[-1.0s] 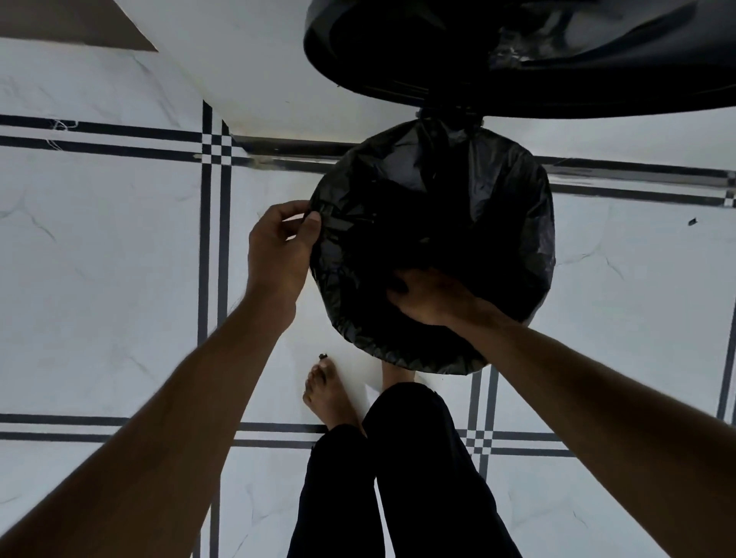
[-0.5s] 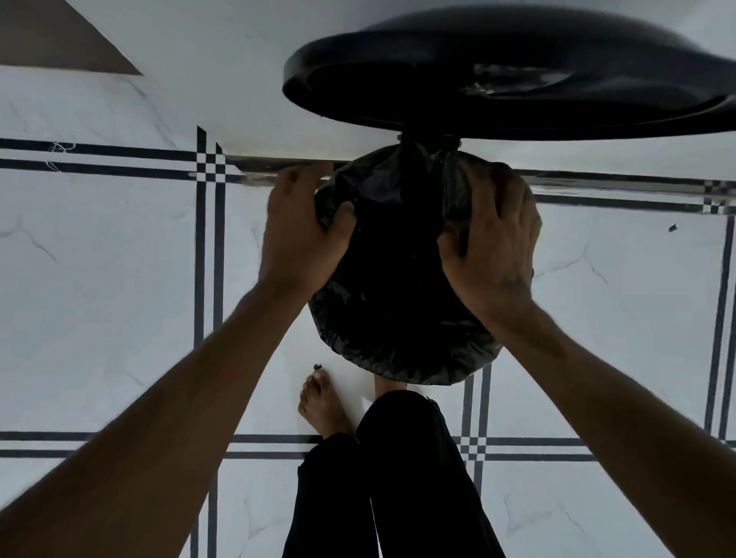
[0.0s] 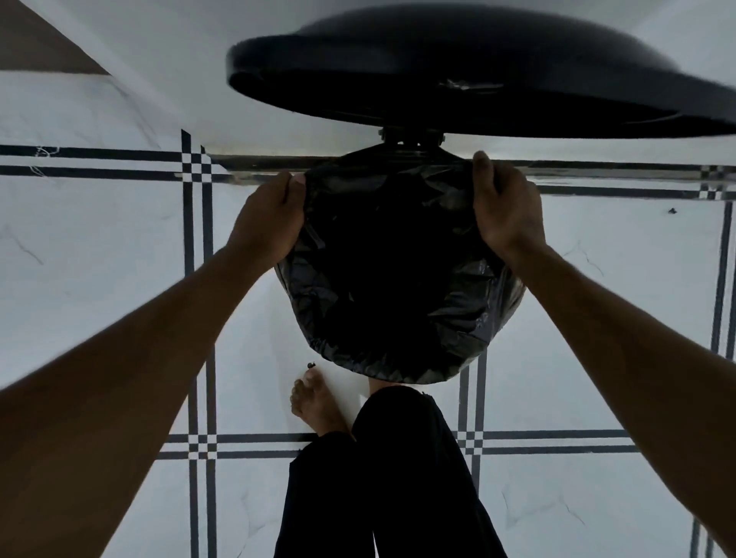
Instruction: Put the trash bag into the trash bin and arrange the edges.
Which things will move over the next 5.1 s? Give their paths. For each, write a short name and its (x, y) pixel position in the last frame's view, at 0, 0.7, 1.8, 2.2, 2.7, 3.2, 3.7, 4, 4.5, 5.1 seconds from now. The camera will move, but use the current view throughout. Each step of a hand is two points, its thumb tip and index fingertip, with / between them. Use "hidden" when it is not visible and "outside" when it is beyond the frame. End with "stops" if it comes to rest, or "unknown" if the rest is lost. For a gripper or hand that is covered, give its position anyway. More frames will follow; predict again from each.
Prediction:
left hand: (300, 174)/(304, 201) (318, 181)/(322, 183) (280, 279)/(297, 279) (273, 299)/(303, 295) (274, 313)/(317, 322) (284, 316)/(322, 317) (277, 311)/(317, 320) (285, 304)/(301, 299) (290, 310)/(293, 304) (268, 297)/(302, 305)
right hand: (483, 153)/(484, 200) (478, 204)/(495, 167) (519, 293)/(511, 315) (509, 302)/(486, 307) (504, 337)/(494, 340) (492, 335)/(459, 317) (502, 334)/(500, 305) (502, 303)/(495, 297) (511, 294)/(497, 317) (527, 289)/(497, 293)

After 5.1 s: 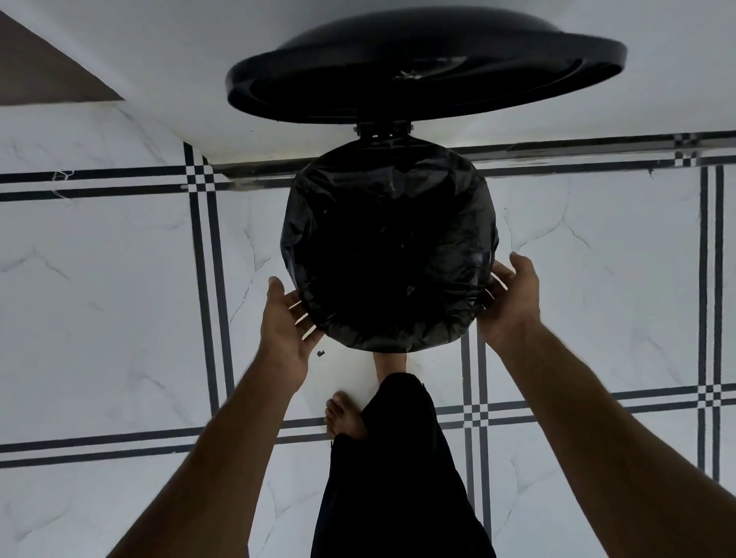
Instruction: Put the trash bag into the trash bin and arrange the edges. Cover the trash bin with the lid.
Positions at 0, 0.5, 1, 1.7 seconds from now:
black plastic trash bag: (389, 244) (390, 245) (392, 237) (408, 246)
round black bin lid: (425, 67) (425, 67) (425, 67) (393, 129)
left hand: (277, 283)/(308, 290) (294, 315)/(346, 324) (289, 311)/(329, 317) (214, 115)/(228, 94)
right hand: (506, 257)/(480, 263) (472, 296)/(436, 302) (496, 288)/(469, 291) (620, 123)/(565, 124)

